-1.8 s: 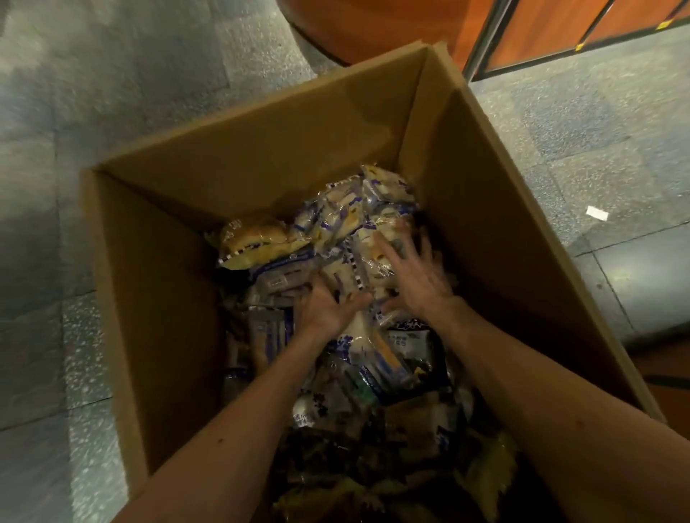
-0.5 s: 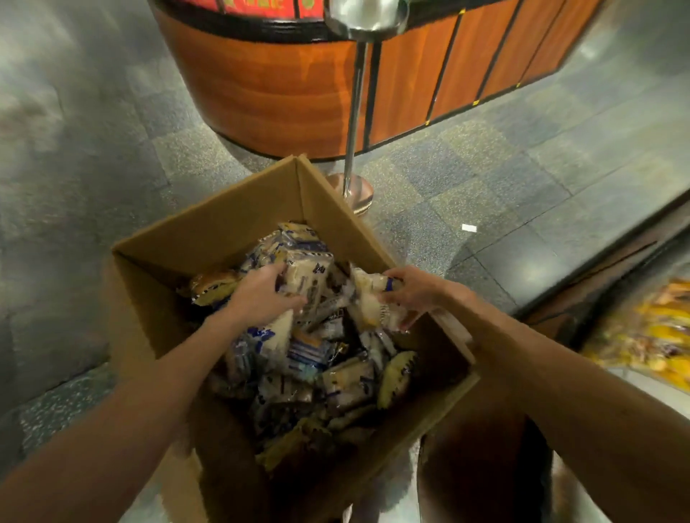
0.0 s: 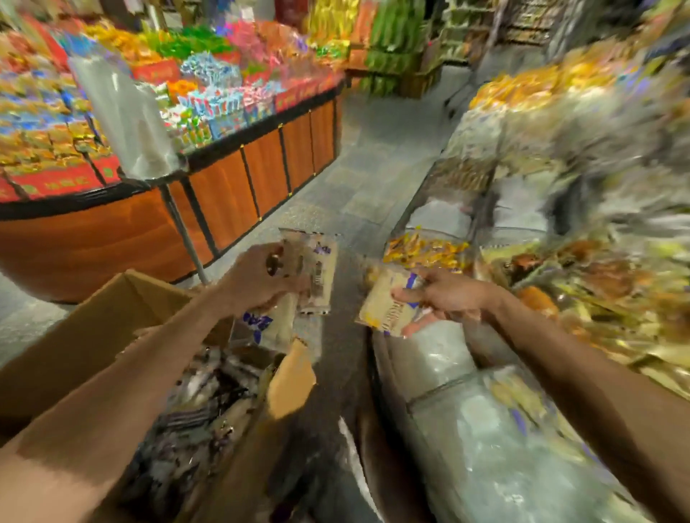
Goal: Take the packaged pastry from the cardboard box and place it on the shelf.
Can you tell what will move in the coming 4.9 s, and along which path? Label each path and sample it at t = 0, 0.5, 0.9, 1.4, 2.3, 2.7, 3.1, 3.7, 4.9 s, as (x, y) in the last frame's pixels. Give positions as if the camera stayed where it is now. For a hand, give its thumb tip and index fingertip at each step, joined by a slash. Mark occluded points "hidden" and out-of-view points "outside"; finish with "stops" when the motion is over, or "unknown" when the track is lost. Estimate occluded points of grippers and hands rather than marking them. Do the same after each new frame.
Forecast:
square toast packet: (312, 270) (637, 323) outside outside outside outside outside outside outside
pale Horsh pastry packet: (267, 321) (548, 360) (602, 390) (600, 372) outside outside outside outside outside
pale Horsh pastry packet: (388, 299) outside hidden hidden hidden hidden hidden hidden outside
left hand: (312, 283)/(298, 272) (633, 338)/(619, 312) outside (686, 342)/(654, 354) outside outside outside outside outside
right hand: (393, 297)/(384, 297) outside/(686, 401) outside outside outside outside outside outside outside

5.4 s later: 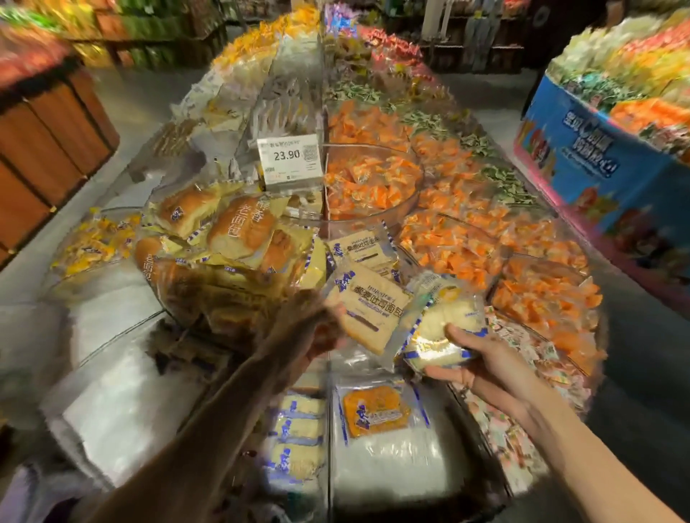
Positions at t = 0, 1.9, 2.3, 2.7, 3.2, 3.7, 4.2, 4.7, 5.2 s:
square toast packet: (367, 304) (379, 288) stops
pale Horsh pastry packet: (444, 324) hidden (227, 340) (229, 394) (252, 407) (257, 404) (217, 410) hidden hidden
pale Horsh pastry packet: hidden (409, 300) (291, 366) (261, 383) (285, 392) (301, 396) (263, 380) (230, 423) (213, 433)
right hand: (444, 333)/(428, 322) (408, 304)/(387, 296) (307, 362)/(318, 356) (286, 381)/(275, 378) (308, 396)/(297, 395) (315, 398)/(315, 388) (282, 380)/(290, 383) (242, 432)/(268, 428) (235, 401)/(260, 390)

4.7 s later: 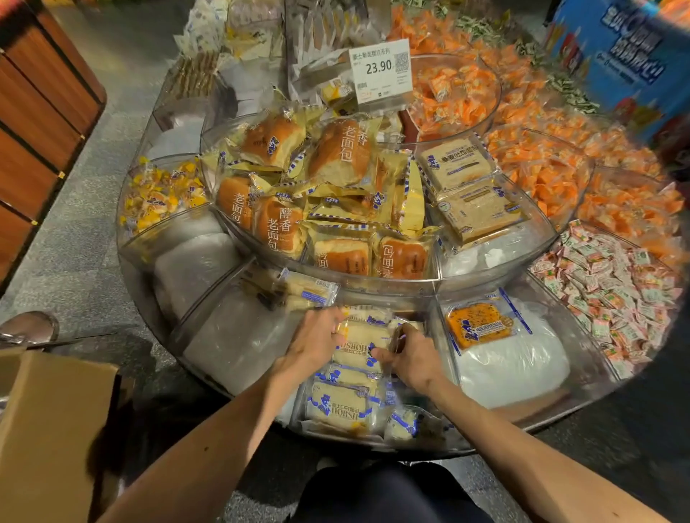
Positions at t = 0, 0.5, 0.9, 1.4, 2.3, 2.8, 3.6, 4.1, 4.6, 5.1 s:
square toast packet with blue-striped back: hidden hidden hidden outside outside outside outside (198, 315) (297, 305) (351, 271)
narrow white and blue pastry packet: hidden hidden hidden hidden outside outside outside (275, 314) (359, 307) (394, 295)
narrow white and blue pastry packet: hidden hidden hidden hidden hidden outside outside (290, 397) (347, 383) (381, 350)
narrow white and blue pastry packet: hidden hidden hidden hidden hidden hidden hidden (305, 291) (399, 281) (431, 245)
left hand: (340, 338)/(343, 317) (321, 312)/(314, 319) (39, 412)/(35, 418) outside outside outside outside (187, 310)/(196, 298) (269, 271)/(302, 286) (340, 290)/(344, 217)
right hand: (370, 350)/(393, 345) (365, 323)/(383, 312) (90, 378)/(107, 385) outside (8, 460)/outside outside outside (247, 339)/(304, 330) (352, 309)/(351, 306) (382, 281)/(401, 280)

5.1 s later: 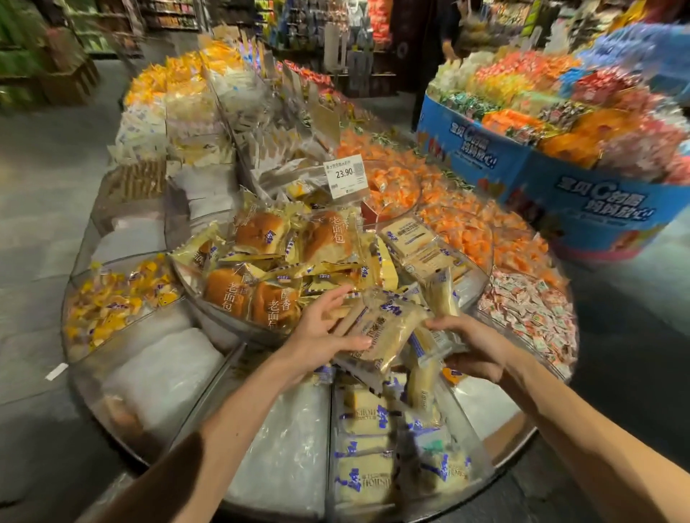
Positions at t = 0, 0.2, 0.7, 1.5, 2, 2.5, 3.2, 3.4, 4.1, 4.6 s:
square toast packet with blue-striped back: (379, 329) (385, 332) (447, 327) (425, 267) (445, 255) (442, 258) (437, 262) stops
narrow white and blue pastry packet: (423, 340) (436, 321) (501, 299) (524, 255) (524, 250) (489, 274) (352, 390) (373, 433) (287, 393) (239, 390)
narrow white and blue pastry packet: (424, 388) (439, 376) (510, 343) (535, 296) (531, 293) (498, 323) (414, 431) (423, 448) (418, 429) (337, 433)
narrow white and blue pastry packet: (440, 295) (456, 295) (505, 279) (523, 240) (517, 233) (476, 254) (396, 348) (406, 364) (411, 350) (353, 356)
left hand: (376, 346)/(358, 287) (406, 345)/(375, 288) (461, 287)/(444, 300) (442, 270)/(418, 259) (482, 240)/(446, 243) (525, 285)/(470, 258) (341, 388)/(335, 385) (379, 442)/(358, 417) (285, 396)/(276, 398) (246, 394)/(238, 388)
right hand: (421, 328)/(414, 329) (443, 324)/(429, 336) (503, 303)/(483, 302) (523, 263)/(502, 263) (518, 257)/(497, 258) (472, 271)/(457, 276) (392, 387)/(377, 384) (401, 406)/(386, 404) (404, 382)/(391, 380) (329, 387)/(328, 386)

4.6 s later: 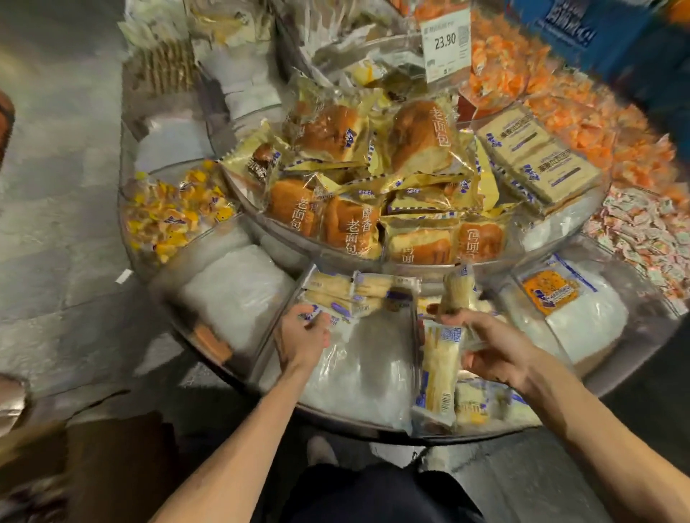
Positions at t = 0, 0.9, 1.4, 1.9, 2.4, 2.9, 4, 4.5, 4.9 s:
narrow white and blue pastry packet: (323, 317) (407, 314) (327, 310) (324, 309) (320, 314) stops
narrow white and blue pastry packet: (440, 370) (541, 357) (477, 349) (441, 352) (417, 340) (360, 334) (369, 336) stops
narrow white and blue pastry packet: (458, 289) (588, 287) (510, 277) (472, 279) (462, 286) (419, 353) (448, 317) (437, 318) (439, 318)
left hand: (324, 318)/(317, 312) (408, 313)/(400, 316) (315, 314)/(311, 315) (317, 319)/(312, 317) (399, 340)/(395, 324) (373, 335)/(360, 318) (389, 307)/(392, 278) (376, 296)/(387, 272) (375, 283)/(388, 278)
right hand: (435, 324)/(421, 318) (559, 310)/(551, 311) (486, 305)/(471, 295) (450, 305)/(439, 299) (426, 302)/(420, 300) (405, 330)/(398, 330) (431, 322)/(433, 319) (416, 314)/(426, 316) (422, 322)/(439, 318)

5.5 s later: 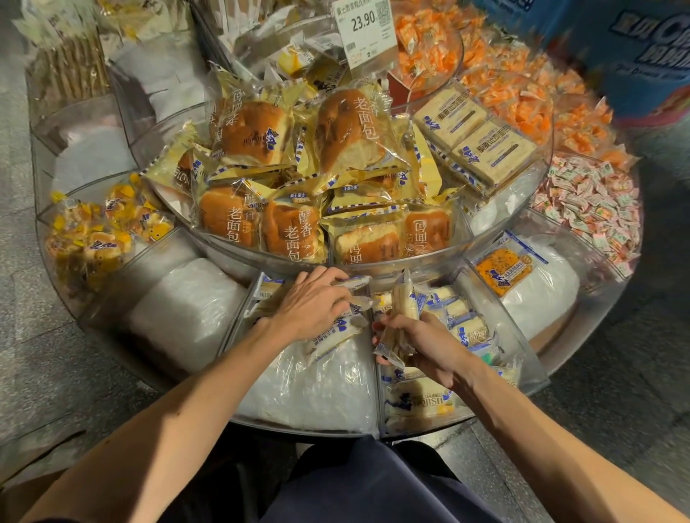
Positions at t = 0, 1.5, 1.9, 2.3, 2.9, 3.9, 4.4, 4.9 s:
narrow white and blue pastry packet: (399, 318) (365, 310) (363, 309) (342, 314) (286, 328) (268, 346) (257, 353) (257, 353)
narrow white and blue pastry packet: hidden hidden hidden hidden (303, 334) (326, 340) (316, 360) (310, 393)
narrow white and blue pastry packet: (347, 285) (329, 297) stops
left hand: (347, 299)/(349, 296) (272, 281)/(277, 292) (286, 290)/(282, 283) (277, 351)/(275, 325) (292, 314)/(285, 303) (256, 342)/(245, 327) (302, 406)/(312, 359) (299, 385)/(291, 395)
right hand: (374, 315)/(395, 314) (344, 316)/(367, 310) (343, 317)/(360, 316) (317, 320)/(321, 324) (263, 366)/(285, 331) (310, 366)/(310, 337) (305, 357)/(315, 345) (322, 408)/(338, 389)

